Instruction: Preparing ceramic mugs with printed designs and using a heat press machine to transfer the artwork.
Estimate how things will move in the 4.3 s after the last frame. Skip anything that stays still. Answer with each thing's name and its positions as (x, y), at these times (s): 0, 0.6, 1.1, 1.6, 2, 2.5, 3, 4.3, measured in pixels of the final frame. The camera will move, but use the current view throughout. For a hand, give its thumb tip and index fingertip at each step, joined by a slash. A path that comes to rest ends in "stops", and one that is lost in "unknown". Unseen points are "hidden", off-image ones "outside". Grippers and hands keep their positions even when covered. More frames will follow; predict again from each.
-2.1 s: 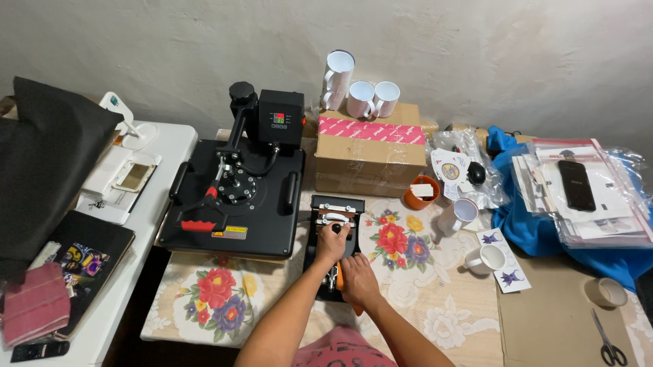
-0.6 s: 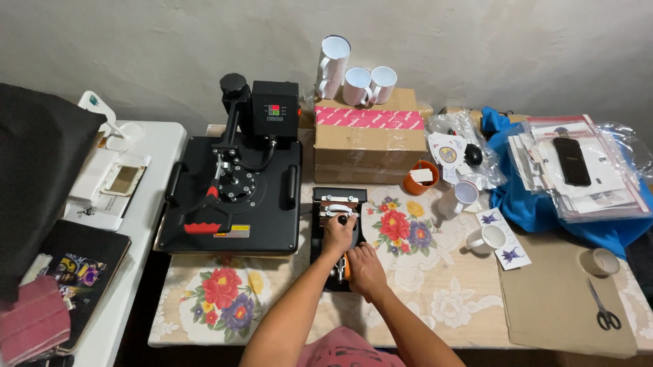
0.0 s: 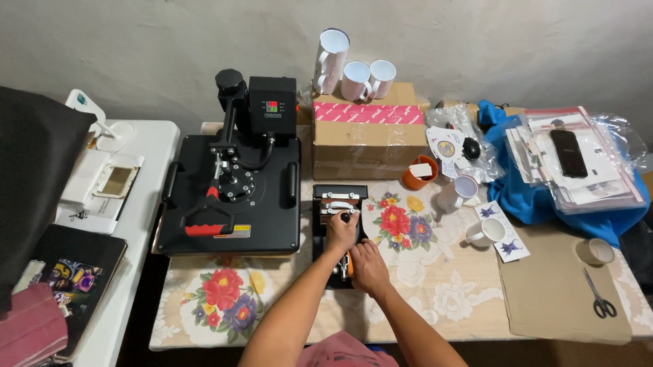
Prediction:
right hand: (354, 271)/(353, 255) (364, 273)/(359, 260) stops

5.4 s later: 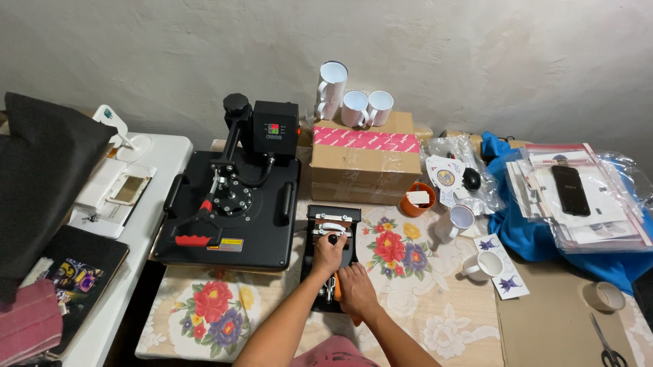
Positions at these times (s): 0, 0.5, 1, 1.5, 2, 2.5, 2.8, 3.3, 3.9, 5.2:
right hand: (347, 295)/(342, 282) (349, 294)/(342, 282) (347, 294)/(341, 280) (347, 296)/(342, 281) (347, 294)/(341, 281) (346, 293)/(341, 281) (347, 292)/(342, 281) (348, 294)/(342, 280) (351, 286)/(340, 275) (345, 290)/(337, 268)

